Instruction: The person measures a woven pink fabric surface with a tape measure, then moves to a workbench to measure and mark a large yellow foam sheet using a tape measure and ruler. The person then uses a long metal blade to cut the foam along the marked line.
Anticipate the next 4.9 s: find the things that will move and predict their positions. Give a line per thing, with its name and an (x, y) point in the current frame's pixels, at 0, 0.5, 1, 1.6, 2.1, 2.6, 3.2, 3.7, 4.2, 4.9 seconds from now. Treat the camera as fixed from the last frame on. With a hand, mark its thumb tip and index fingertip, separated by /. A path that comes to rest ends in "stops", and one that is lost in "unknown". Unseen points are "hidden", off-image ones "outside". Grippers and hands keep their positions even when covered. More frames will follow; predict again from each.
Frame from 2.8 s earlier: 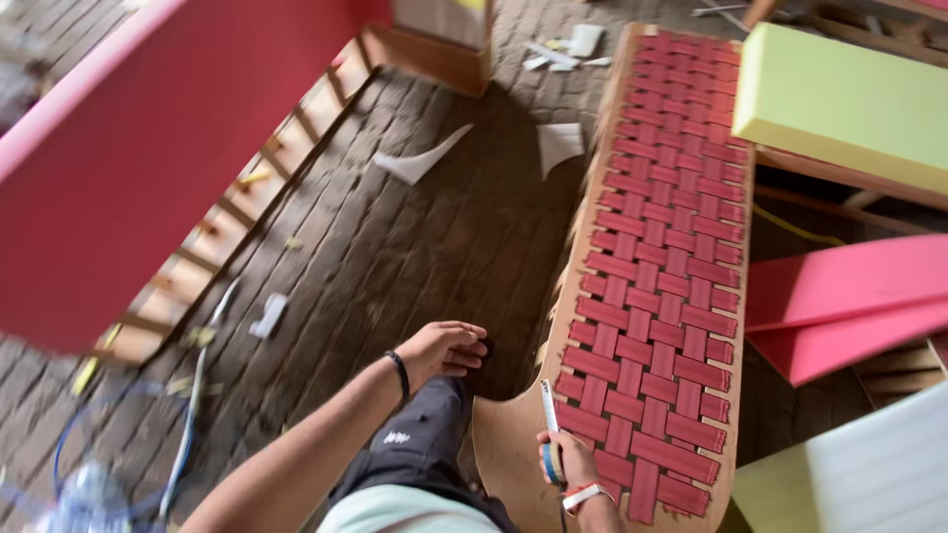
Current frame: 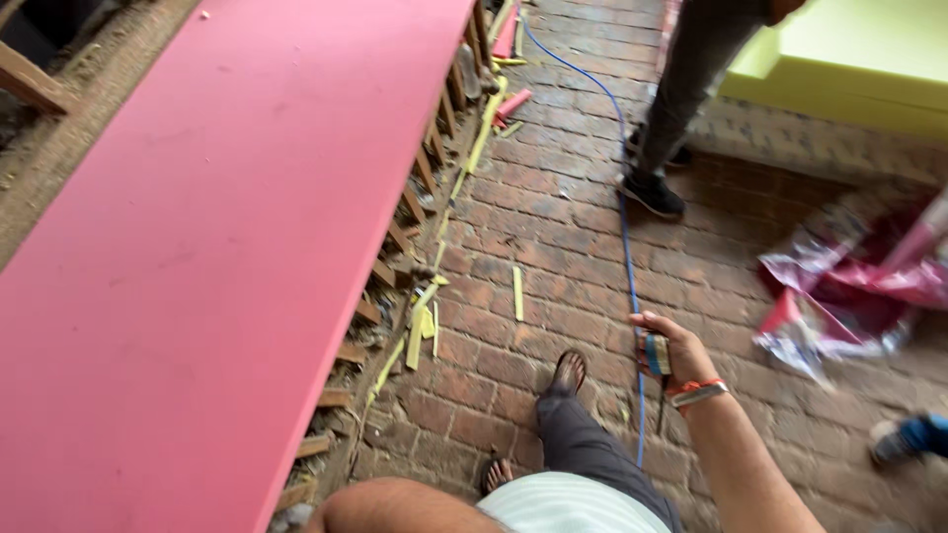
blue and white tape measure: (653, 354) (621, 89) outside outside outside outside outside outside outside outside
right hand: (648, 314)/(632, 321) (610, 61)/(600, 75) outside outside outside outside outside outside outside outside

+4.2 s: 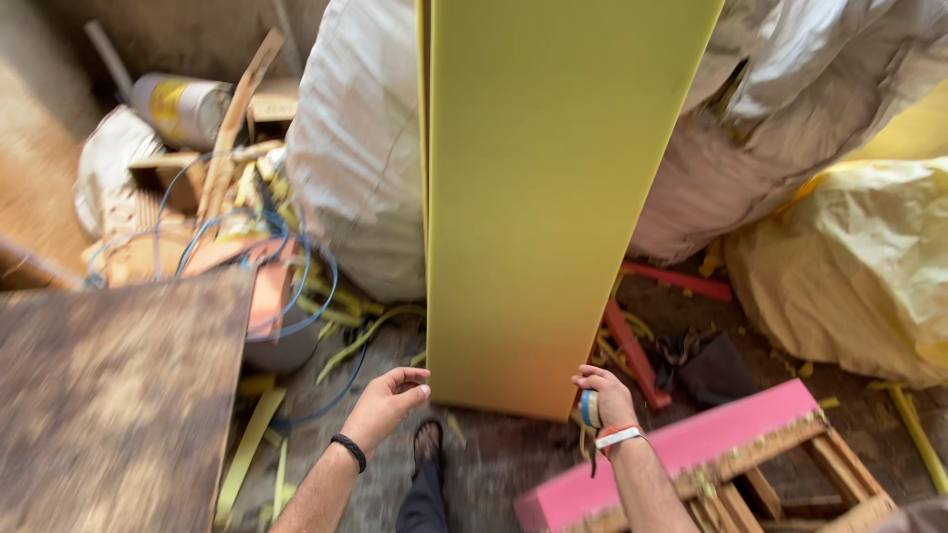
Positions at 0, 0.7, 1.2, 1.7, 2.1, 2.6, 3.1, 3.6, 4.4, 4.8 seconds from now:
blue and white tape measure: (590, 409) (647, 164) (656, 223) (555, 161) outside outside outside outside outside outside
large yellow foam slab: (536, 200) (559, 100) (572, 111) (396, 101) outside outside outside outside outside outside
left hand: (422, 389)/(425, 377) (467, 101)/(442, 88) (440, 133)/(428, 122) (258, 232)/(259, 224) outside outside outside outside outside outside
right hand: (583, 378)/(581, 366) (641, 127)/(682, 135) (646, 167)/(654, 183) (545, 109)/(549, 125) outside outside outside outside (167, 428)/(184, 403) (160, 462)/(232, 428)

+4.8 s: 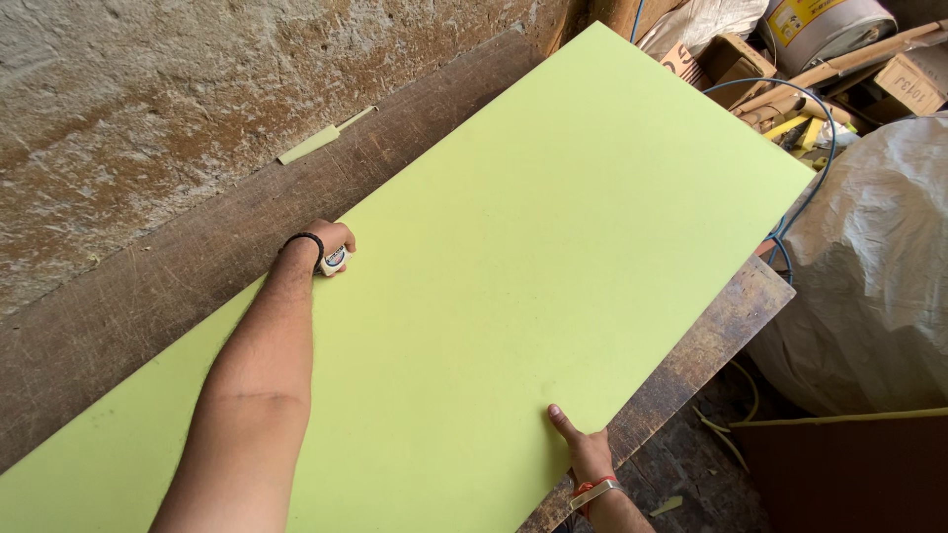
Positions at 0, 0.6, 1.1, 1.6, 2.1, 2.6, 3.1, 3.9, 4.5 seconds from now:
blue and white tape measure: (333, 261) (304, 397) outside outside outside outside hidden hidden outside
large yellow foam slab: (444, 311) (444, 312) (501, 303) (356, 420) (365, 342) (281, 369) (274, 409) (347, 382) (347, 382)
left hand: (350, 247)/(346, 250) (321, 244)/(286, 197) outside outside outside outside outside outside outside
right hand: (554, 409)/(591, 416) (569, 410)/(568, 392) (742, 287)/(740, 237) (453, 328)/(357, 261) (398, 415)/(376, 371) (277, 459)/(262, 425) outside outside outside

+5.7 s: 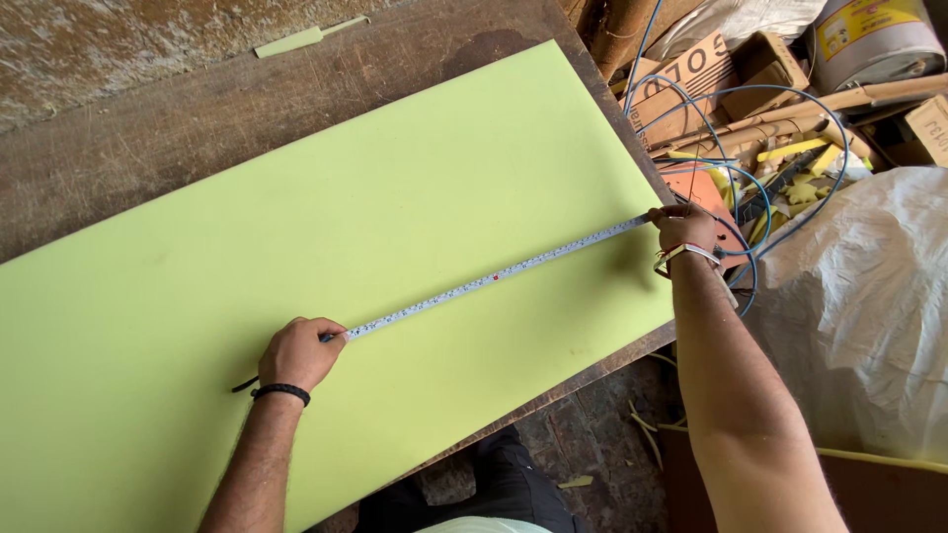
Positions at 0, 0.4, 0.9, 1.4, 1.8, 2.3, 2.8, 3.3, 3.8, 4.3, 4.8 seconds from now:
blue and white tape measure: (326, 338) (336, 357) (362, 341) (227, 408) (272, 395) (272, 399) (269, 411) (271, 412) (271, 410) (272, 398) (250, 289)
long flat metal blade: (693, 185) (673, 170) (410, 275) (408, 252) (428, 399) (416, 434) (409, 432) (408, 433) (409, 432) (423, 444) (412, 366)
left hand: (342, 339)/(340, 338) (355, 353)/(355, 352) (366, 336)/(364, 337) (246, 395)/(244, 394) (276, 390)/(277, 391) (273, 390)/(271, 394) (271, 396)/(269, 399) (273, 397)/(273, 399) (273, 396)/(273, 398) (278, 389)/(278, 386) (260, 292)/(268, 292)
right hand: (646, 213)/(657, 217) (647, 207)/(660, 208) (435, 309)/(447, 306) (423, 292)/(445, 290) (427, 394)/(432, 367) (412, 425)/(411, 388) (408, 427)/(405, 389) (409, 429)/(405, 393) (410, 429)/(405, 395) (427, 448)/(427, 413) (405, 348)/(416, 321)

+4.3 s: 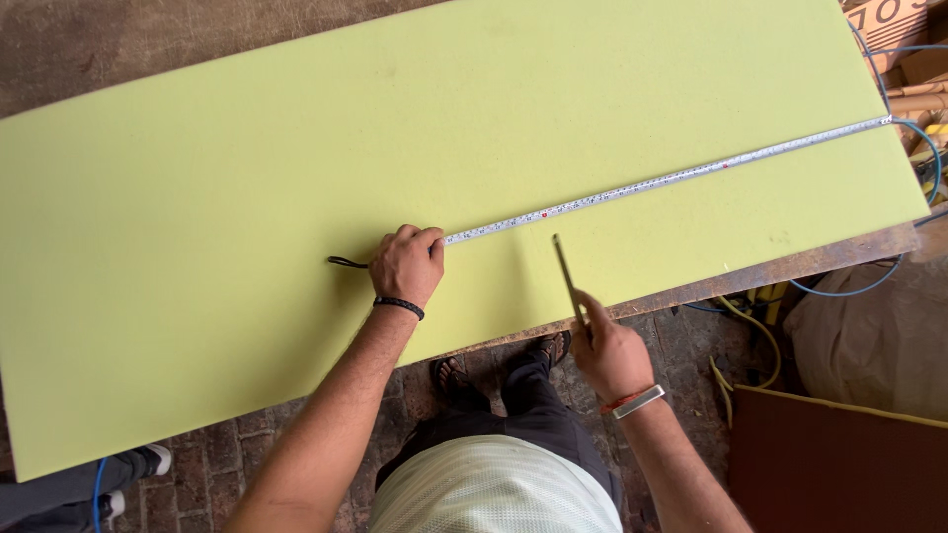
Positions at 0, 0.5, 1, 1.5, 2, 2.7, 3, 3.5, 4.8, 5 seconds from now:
blue and white tape measure: (431, 249) (445, 117) (395, 65) (397, 69) (386, 39) (387, 43) (386, 42) (386, 46) (378, 255) (347, 280)
long flat metal blade: (578, 314) (583, 239) (544, 185) (524, 166) (516, 142) (510, 145) (510, 147) (508, 152) (515, 193) (495, 125)
left hand: (438, 241)/(437, 239) (444, 140)/(448, 144) (397, 91)/(399, 96) (404, 95)/(401, 97) (402, 72)/(399, 71) (406, 80)/(403, 76) (405, 78)/(402, 75) (401, 80)/(398, 78) (347, 230)/(367, 230) (316, 270)/(341, 258)
right hand: (577, 320)/(579, 290) (577, 220)/(589, 198) (535, 164)/(548, 130) (514, 148)/(510, 114) (505, 121)/(501, 87) (501, 122)/(496, 91) (502, 122)/(497, 93) (500, 126)/(492, 97) (499, 213)/(495, 205) (488, 207)/(486, 196)

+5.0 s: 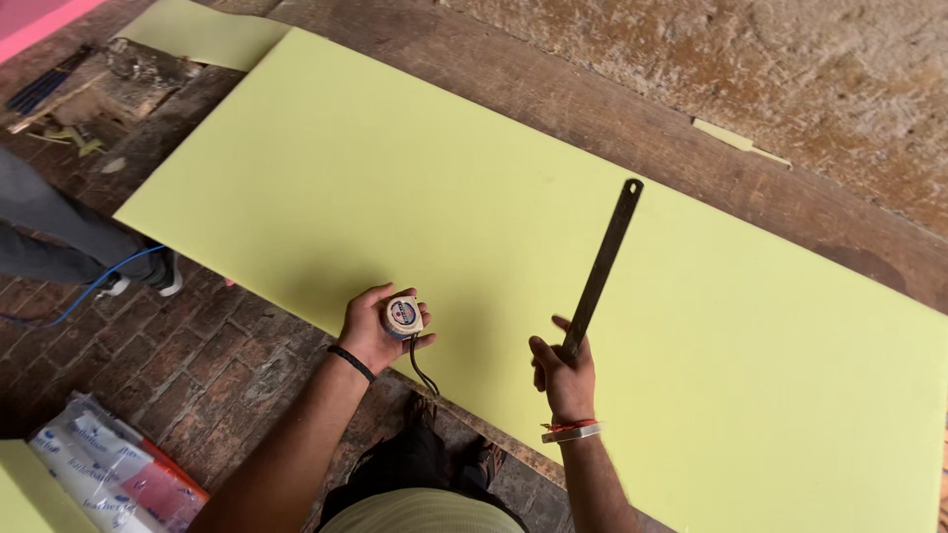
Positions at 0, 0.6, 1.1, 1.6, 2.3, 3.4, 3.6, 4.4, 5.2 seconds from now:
blue and white tape measure: (401, 315) (347, 247) (305, 235) stops
long flat metal blade: (590, 299) (483, 288) (376, 266) (156, 362) outside outside outside outside (393, 497)
long wooden plank: hidden hidden hidden hidden outside outside outside outside (260, 418)
left hand: (389, 288)/(411, 294) (370, 290)/(364, 243) (204, 385)/(172, 373) outside outside outside outside outside outside
right hand: (537, 349)/(543, 340) (452, 347)/(457, 343) (387, 343)/(382, 338) (234, 396)/(228, 400) outside outside outside outside outside

